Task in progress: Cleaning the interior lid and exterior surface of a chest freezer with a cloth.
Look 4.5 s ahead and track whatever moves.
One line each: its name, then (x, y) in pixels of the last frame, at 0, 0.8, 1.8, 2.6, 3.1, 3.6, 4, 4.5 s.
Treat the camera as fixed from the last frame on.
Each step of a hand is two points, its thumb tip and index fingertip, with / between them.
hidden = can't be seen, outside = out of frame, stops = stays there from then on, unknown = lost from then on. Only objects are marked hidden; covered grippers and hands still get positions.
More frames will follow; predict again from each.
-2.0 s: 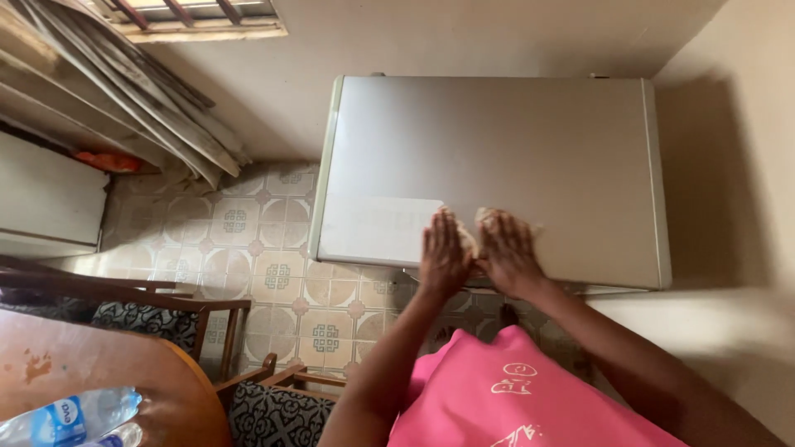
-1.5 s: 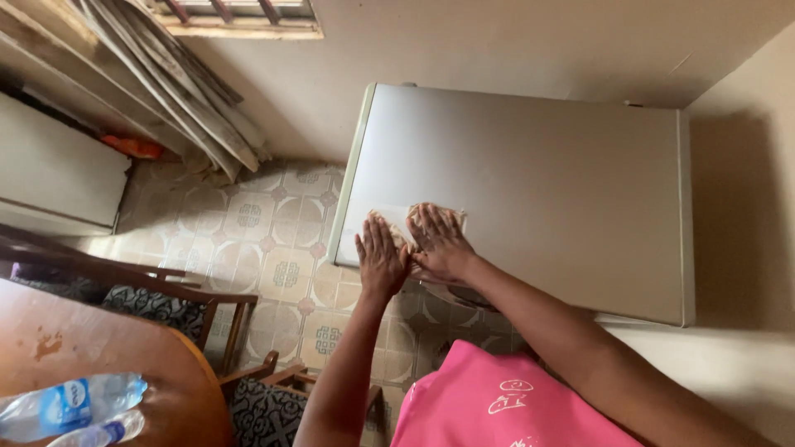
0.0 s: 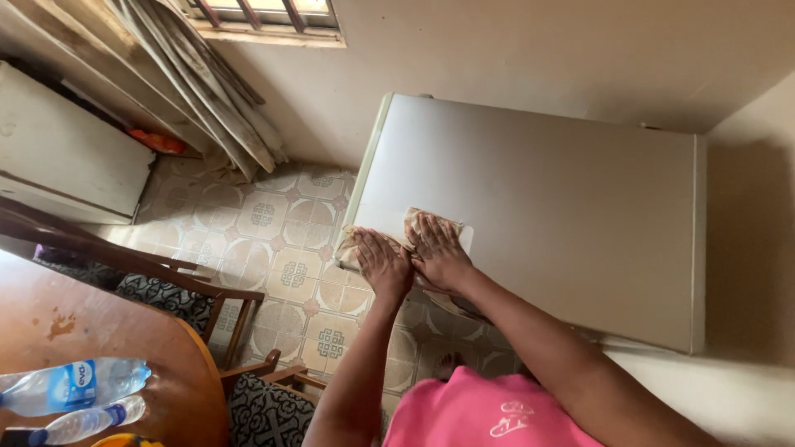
beige cleaning cloth: (405, 241) (551, 299) (699, 284) (707, 182) (697, 245) (683, 308) (615, 316) (517, 283)
left hand: (402, 246)/(368, 229) (552, 309)/(529, 272) (696, 293)/(677, 252) (717, 198)/(722, 168) (719, 258)/(716, 220) (691, 327)/(697, 289) (595, 325)/(613, 297) (521, 315)/(506, 270)
right hand: (409, 261)/(408, 225) (556, 326)/(566, 292) (716, 323)/(740, 296) (714, 226)/(727, 197) (704, 297)/(706, 263) (691, 343)/(721, 318) (630, 342)/(642, 311) (520, 310)/(531, 268)

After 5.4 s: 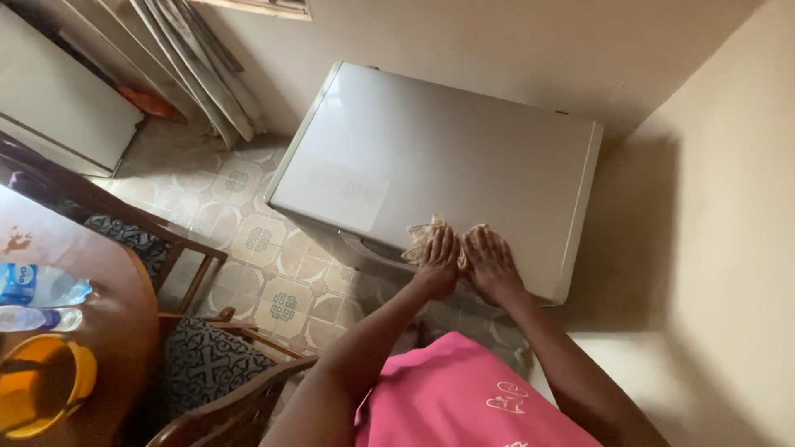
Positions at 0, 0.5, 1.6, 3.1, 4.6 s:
beige cleaning cloth: (457, 248) (510, 250) (545, 213) (521, 213) (432, 233)
left hand: (457, 270)/(455, 235) (509, 271)/(516, 239) (552, 254)/(555, 205) (521, 225)/(503, 193) (421, 240)/(424, 224)
right hand: (460, 270)/(466, 234) (515, 273)/(525, 241) (555, 230)/(578, 209) (530, 223)/(550, 191) (440, 241)/(428, 216)

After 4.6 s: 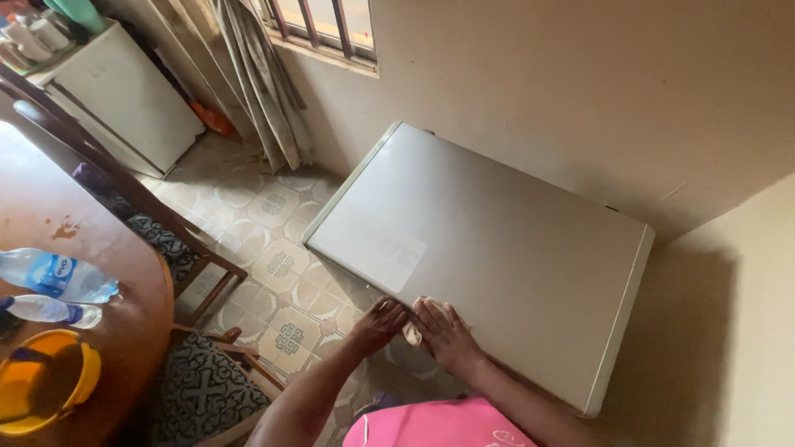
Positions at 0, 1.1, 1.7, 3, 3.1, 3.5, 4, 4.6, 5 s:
beige cleaning cloth: (414, 328) (382, 285) (394, 271) (390, 233) (381, 222) (348, 179) (348, 178) (394, 209) (416, 210)
left hand: (402, 329)/(409, 314) (370, 288)/(382, 274) (397, 284)/(377, 250) (413, 257)/(400, 218) (397, 248)/(382, 211) (370, 202)/(361, 168) (372, 193)/(364, 160) (404, 235)/(404, 196) (426, 260)/(431, 220)
right hand: (420, 340)/(413, 311) (392, 295)/(388, 270) (407, 288)/(427, 254) (443, 280)/(458, 260) (448, 283)/(463, 263) (456, 327)/(479, 315) (468, 361)/(493, 349) (427, 231)/(452, 204) (420, 222)/(439, 199)

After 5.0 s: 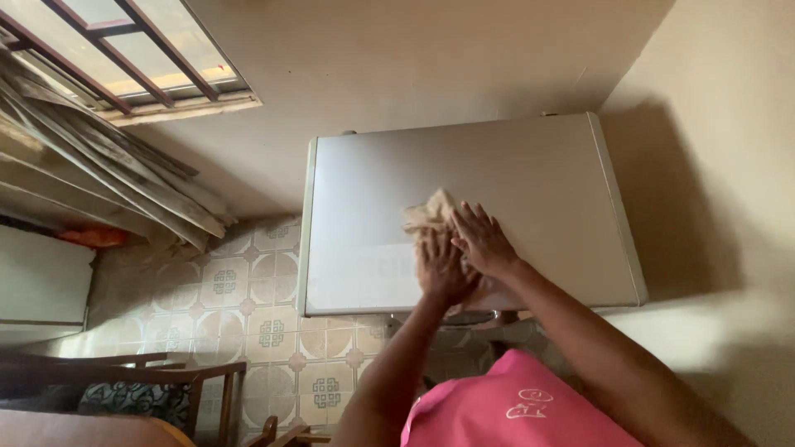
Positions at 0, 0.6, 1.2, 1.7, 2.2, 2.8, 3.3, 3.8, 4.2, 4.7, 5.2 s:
beige cleaning cloth: (441, 233) (457, 272) (481, 276) (562, 263) (558, 247) (589, 288) (602, 249) (594, 252) (589, 255) (537, 298) (470, 273)
left hand: (485, 271)/(460, 232) (475, 306)/(451, 260) (499, 314)/(472, 268) (580, 296)/(564, 244) (593, 329)/(580, 278) (609, 329)/(588, 273) (612, 285)/(605, 240) (597, 265)/(589, 239) (593, 276)/(595, 242) (531, 328)/(537, 287) (468, 307)/(464, 266)
right hand: (454, 242)/(455, 210) (463, 293)/(461, 260) (477, 293)/(480, 264) (566, 274)/(576, 244) (551, 240)/(572, 212) (586, 291)/(609, 263) (605, 250)/(624, 223) (589, 264)/(604, 236) (587, 262)/(607, 239) (528, 308)/(553, 284) (462, 284)/(478, 253)

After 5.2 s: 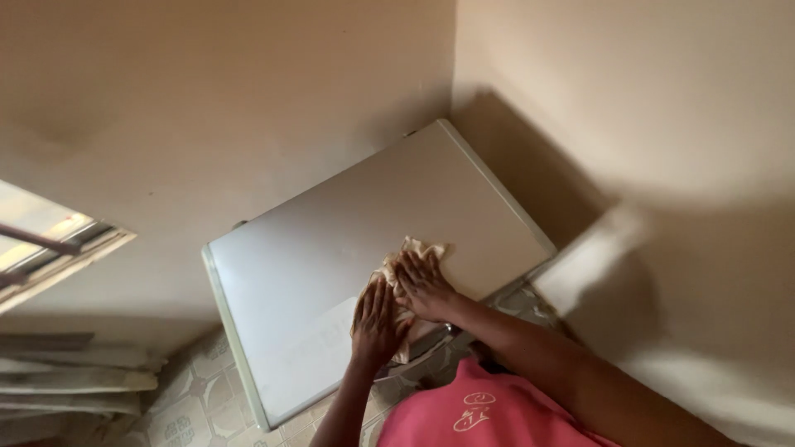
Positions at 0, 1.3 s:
beige cleaning cloth: (397, 286) (382, 280)
left hand: (412, 317)/(387, 283) (397, 306)/(366, 273)
right hand: (397, 299)/(396, 262) (385, 287)/(384, 252)

